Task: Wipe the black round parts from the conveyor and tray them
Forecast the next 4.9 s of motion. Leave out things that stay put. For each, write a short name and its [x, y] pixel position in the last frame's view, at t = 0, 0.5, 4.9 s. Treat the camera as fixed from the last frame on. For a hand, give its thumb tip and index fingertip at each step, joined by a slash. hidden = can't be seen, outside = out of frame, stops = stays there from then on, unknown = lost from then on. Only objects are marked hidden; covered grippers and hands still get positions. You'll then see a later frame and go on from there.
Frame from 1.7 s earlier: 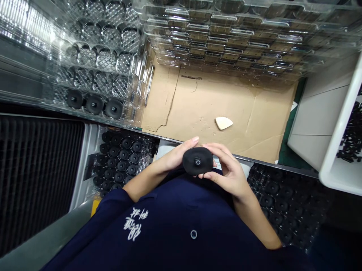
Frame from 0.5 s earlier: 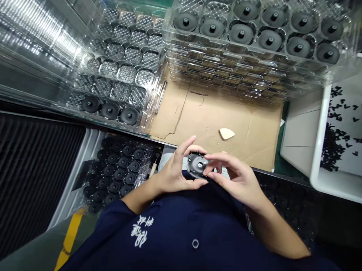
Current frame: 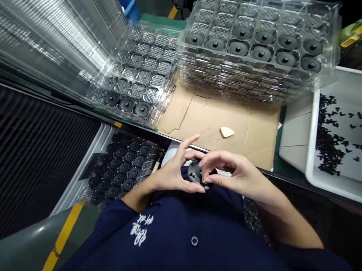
black round part: [197, 174] [205, 175] hidden
left hand: [203, 193]/[198, 135] [211, 202]/[215, 155] [197, 151]/[206, 135]
right hand: [206, 179]/[200, 167] [222, 182]/[218, 175] unknown

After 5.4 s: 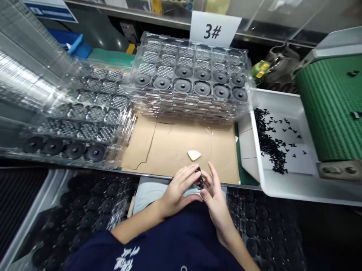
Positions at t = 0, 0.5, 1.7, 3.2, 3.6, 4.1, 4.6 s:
black round part: [199, 178] [158, 174] [169, 177] [174, 190] [169, 185] stops
cream wedge sponge: [194, 155] [194, 155] [178, 191] [170, 171] [193, 166] [192, 157] [160, 173]
left hand: [201, 200]/[200, 174] [152, 180]/[159, 161] [167, 190]/[170, 157] [176, 193]/[181, 174] [161, 188]/[177, 168] [155, 185]/[178, 169] [169, 184]/[178, 168]
right hand: [203, 187]/[209, 162] [189, 163]/[191, 150] [183, 192]/[175, 189] [180, 175]/[170, 169] [192, 168]/[191, 161] [191, 160]/[189, 151] [180, 175]/[167, 170]

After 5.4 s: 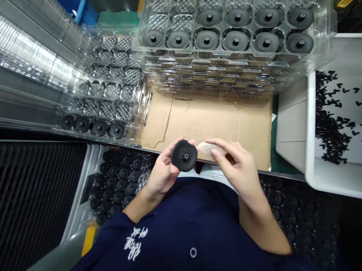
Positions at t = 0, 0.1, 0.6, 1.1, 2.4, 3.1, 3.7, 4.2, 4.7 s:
black round part: [184, 156] [182, 154] [197, 161] [194, 159] [192, 163] [193, 159] [197, 167] [197, 165] [206, 159]
cream wedge sponge: [207, 149] [213, 158] [226, 158] [200, 173] [201, 136] [191, 155] [203, 152] [202, 140] [219, 134]
left hand: [183, 170]/[184, 139] [183, 166]/[182, 138] [196, 170]/[197, 143] [196, 175]/[198, 139] [190, 168]/[197, 152] [188, 161]/[197, 142] [190, 175]/[196, 146] [189, 164]/[200, 158] [205, 172]/[193, 130]
right hand: [209, 153]/[203, 144] [209, 156]/[204, 149] [225, 160]/[224, 147] [203, 177]/[197, 162] [207, 140]/[198, 131] [207, 163]/[200, 148] [207, 170]/[196, 161] [206, 141]/[198, 135] [225, 157]/[229, 143]

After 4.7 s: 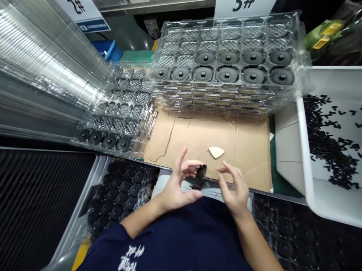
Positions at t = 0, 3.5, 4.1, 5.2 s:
black round part: [199, 177] [184, 58] stops
black round part: hidden hidden [167, 168] [196, 172]
cream wedge sponge: [215, 152] [215, 152] [214, 152] [203, 160]
left hand: [197, 189]/[188, 149] [221, 187]/[228, 170] [155, 164]/[170, 156] [193, 178]/[198, 160]

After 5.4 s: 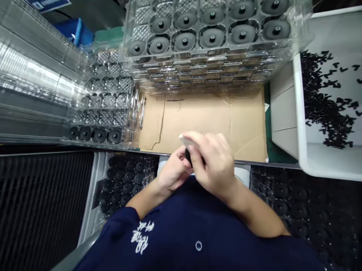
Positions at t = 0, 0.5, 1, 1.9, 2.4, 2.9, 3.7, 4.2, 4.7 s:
black round part: [189, 156] [193, 167] [178, 151] [172, 149] [172, 155] [179, 163] [184, 172] [174, 163] [176, 158]
cream wedge sponge: [186, 140] [189, 151] [183, 147] [173, 141] [183, 161] [175, 166] [186, 167] [219, 155] [173, 144]
left hand: [196, 161]/[198, 148] [195, 169]/[200, 156] [174, 155]/[185, 147] [163, 150]/[172, 137] [169, 163]/[175, 140] [187, 169]/[193, 162] [182, 169]/[191, 149] [166, 170]/[180, 144] [173, 165]/[178, 142]
right hand: [196, 158]/[185, 148] [193, 154]/[179, 151] [176, 147]/[165, 139] [177, 142]/[170, 133] [182, 161]/[176, 155] [181, 165]/[171, 164] [201, 165]/[184, 158] [215, 157]/[210, 146] [182, 149]/[171, 141]

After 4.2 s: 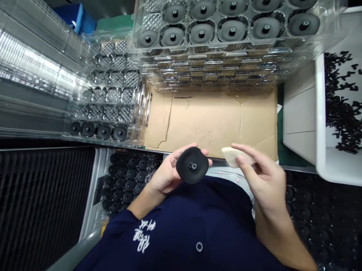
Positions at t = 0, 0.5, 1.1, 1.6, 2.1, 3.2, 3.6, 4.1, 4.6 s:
black round part: [192, 166] [189, 159] [191, 165] [185, 162] [190, 177] [186, 172] [186, 160] [187, 161] [184, 159]
cream wedge sponge: [234, 157] [186, 144] [232, 156] [195, 165] [187, 150] [171, 153] [182, 155] [195, 158] [215, 146]
left hand: [186, 174]/[196, 145] [189, 167]/[190, 141] [192, 172]/[193, 146] [186, 178]/[186, 143] [190, 184]/[196, 151] [196, 165]/[199, 151] [184, 168]/[191, 142] [190, 167]/[189, 143] [185, 170]/[183, 140]
right hand: [231, 160]/[226, 148] [200, 151]/[188, 142] [222, 159]/[214, 143] [199, 172]/[194, 157] [191, 177]/[177, 164] [190, 157]/[175, 149] [204, 156]/[200, 154] [206, 161]/[190, 153] [213, 145]/[206, 137]

